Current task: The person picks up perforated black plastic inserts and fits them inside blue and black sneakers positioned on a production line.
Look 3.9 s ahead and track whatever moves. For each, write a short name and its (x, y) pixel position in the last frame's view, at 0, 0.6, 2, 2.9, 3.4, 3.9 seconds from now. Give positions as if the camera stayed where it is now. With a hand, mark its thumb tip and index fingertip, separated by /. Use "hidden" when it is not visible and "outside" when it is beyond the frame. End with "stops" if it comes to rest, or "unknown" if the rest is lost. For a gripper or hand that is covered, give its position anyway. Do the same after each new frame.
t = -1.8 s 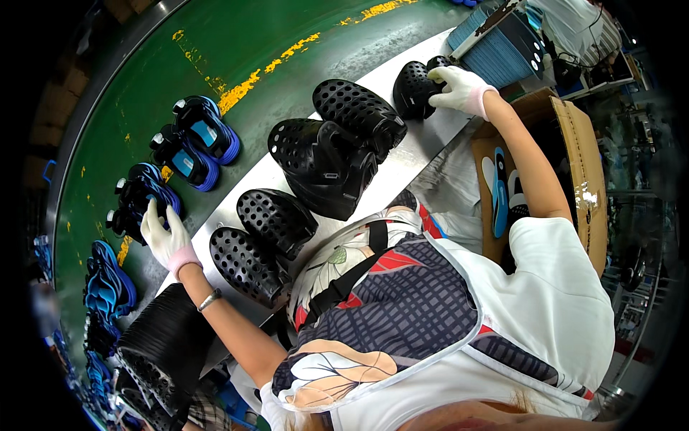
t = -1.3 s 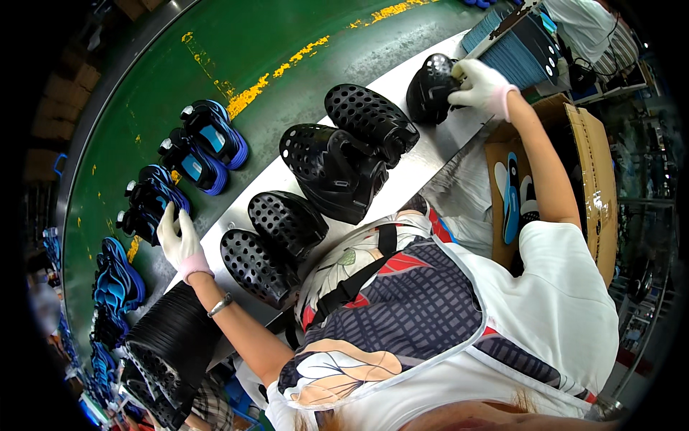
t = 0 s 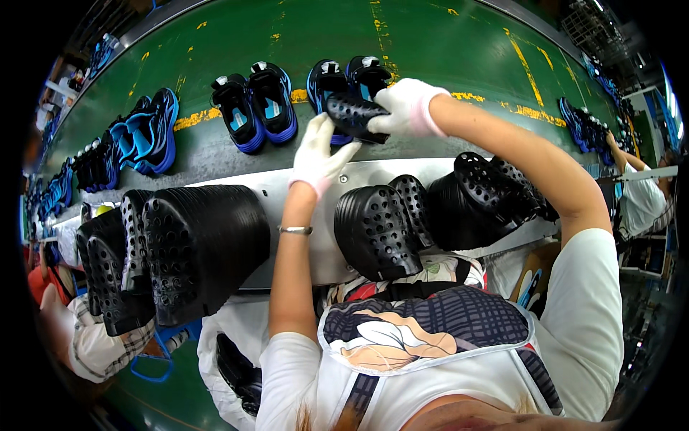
small perforated black insert: (355, 115) (335, 84) hidden hidden hidden hidden
blue and black sneaker: (327, 92) (320, 97) (313, 95) (267, 112) stops
blue and black sneaker: (369, 80) (369, 80) (369, 80) (342, 97) (329, 97) (330, 98)
left hand: (353, 142)/(339, 116) (365, 128)/(355, 119) (346, 128)/(333, 120) (356, 128)/(348, 108) (353, 131)/(345, 122) (358, 132)/(350, 123)
right hand: (372, 129)/(392, 116) (342, 104)/(352, 99) (358, 94)/(356, 90) (545, 213)/(550, 200) (550, 214)/(549, 194) (561, 206)/(565, 189)

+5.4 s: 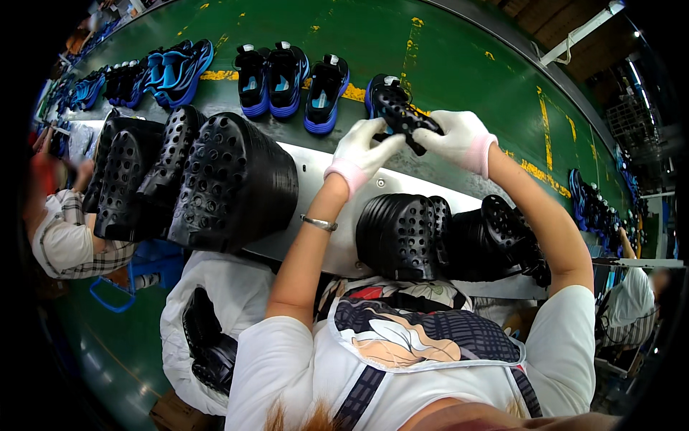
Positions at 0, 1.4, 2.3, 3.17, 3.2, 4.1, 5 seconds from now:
small perforated black insert: (403, 115) (380, 88) hidden hidden hidden hidden hidden
blue and black sneaker: (382, 101) (372, 97) (281, 77) stops
left hand: (398, 137)/(392, 127) (397, 134)/(387, 130) (493, 189)/(475, 172) (500, 203)/(484, 186) (501, 200)/(485, 184) (346, 193)/(346, 190) (297, 108)/(287, 102)
right hand: (419, 135)/(434, 144) (379, 108)/(387, 103) (504, 255)/(534, 228) (487, 269)/(504, 258) (487, 269)/(504, 258) (522, 257)/(524, 229) (509, 322)/(507, 321)

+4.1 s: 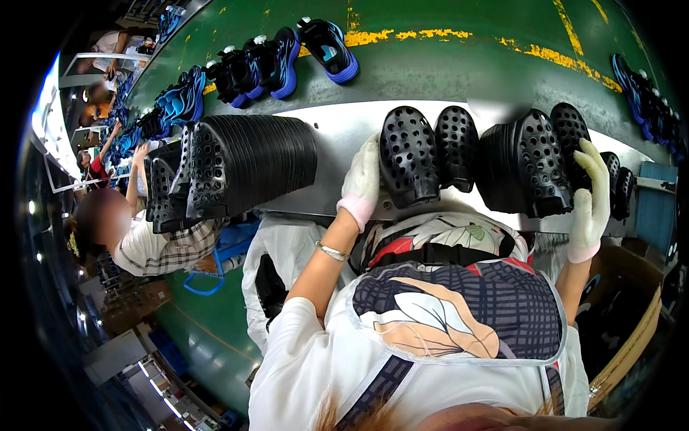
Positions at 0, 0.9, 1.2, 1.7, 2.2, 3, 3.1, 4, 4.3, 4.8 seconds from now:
large perforated black insert: hidden hidden hidden hidden hidden hidden hidden (640, 215) (430, 227) (483, 222)
perforated black insert: hidden hidden hidden hidden hidden hidden hidden (623, 189) (499, 120) (418, 102)
left hand: (367, 145)/(377, 141) (312, 79)/(305, 76) (316, 94)/(308, 88) (332, 111)/(320, 101) (328, 116)/(317, 105) (346, 110)/(337, 96) (345, 109)/(336, 96) (406, 95)/(442, 87) (389, 106)/(471, 111) (388, 124)/(415, 84)
right hand: (581, 194)/(579, 155) (584, 279)/(584, 278) (577, 320)/(575, 320) (542, 350)/(542, 354) (550, 349)/(560, 348) (545, 345)/(555, 343) (549, 347)/(560, 344) (608, 232)/(621, 213) (479, 233)/(471, 215) (495, 191)/(486, 164)

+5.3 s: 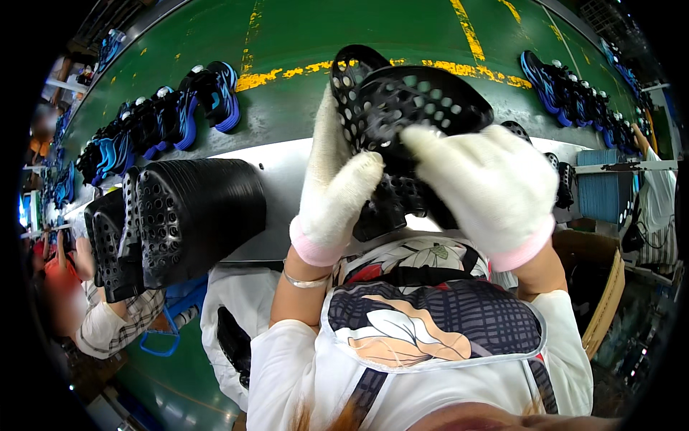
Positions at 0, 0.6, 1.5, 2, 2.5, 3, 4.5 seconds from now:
large perforated black insert: (422, 116) (412, 149) (402, 146) (417, 157) (478, 157) (468, 168) (516, 159)
perforated black insert: (355, 86) (352, 97) (358, 65) (385, 67) (411, 159) (467, 157) (454, 149)
left hand: (376, 158)/(354, 86) (358, 168)/(364, 142) (351, 107)/(339, 79) (384, 145)/(352, 83) (400, 143)/(430, 111) (465, 158)/(488, 129) (434, 120)/(456, 97)
right hand: (442, 172)/(427, 137) (430, 218)/(436, 152) (435, 212)/(452, 187) (451, 232)/(467, 206) (525, 212)/(506, 213) (544, 233)/(533, 192) (530, 216)/(549, 152)

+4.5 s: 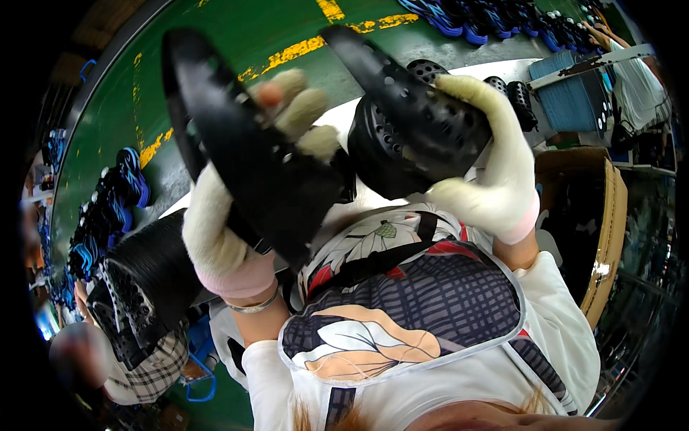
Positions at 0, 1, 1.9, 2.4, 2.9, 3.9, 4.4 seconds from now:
large perforated black insert: (415, 105) (393, 147) stops
perforated black insert: (258, 156) (486, 70) (480, 104) (291, 180) (326, 168) (320, 178) (317, 183)
small perforated black insert: (199, 145) (169, 194) (165, 229) (206, 236) (226, 224) (312, 276) (533, 85)
left hand: (203, 150)/(242, 93) (166, 187)/(179, 141) (157, 231)/(161, 184) (197, 253)/(201, 212) (219, 238)/(225, 202) (299, 234)/(338, 213) (182, 253)/(209, 219)
right hand: (433, 184)/(443, 78) (547, 97)/(483, 71) (551, 143)/(481, 95) (325, 226)/(314, 150) (346, 200)/(344, 138) (323, 299)/(267, 200) (554, 70)/(537, 51)

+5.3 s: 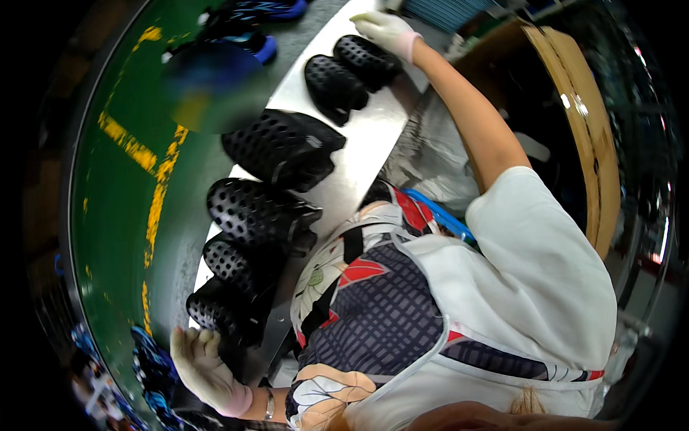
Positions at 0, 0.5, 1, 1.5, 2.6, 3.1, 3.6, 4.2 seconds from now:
large perforated black insert: hidden hidden hidden hidden hidden hidden (469, 89) (140, 308)
perforated black insert: hidden hidden hidden hidden hidden hidden (516, 99) (272, 241)
left hand: (181, 359)/(176, 326) (147, 342)/(141, 319) (130, 334)/(129, 301) (126, 329)/(125, 292) (125, 321)/(128, 286) (128, 325)/(127, 293) (144, 316)/(145, 282) (165, 356)/(135, 323)
right hand: (362, 23)/(356, 21) (532, 146)/(530, 152) (531, 190)/(540, 190) (510, 200)/(515, 185) (506, 196)/(517, 175) (540, 117)/(546, 110) (540, 95)/(509, 83) (284, 120)/(199, 200)

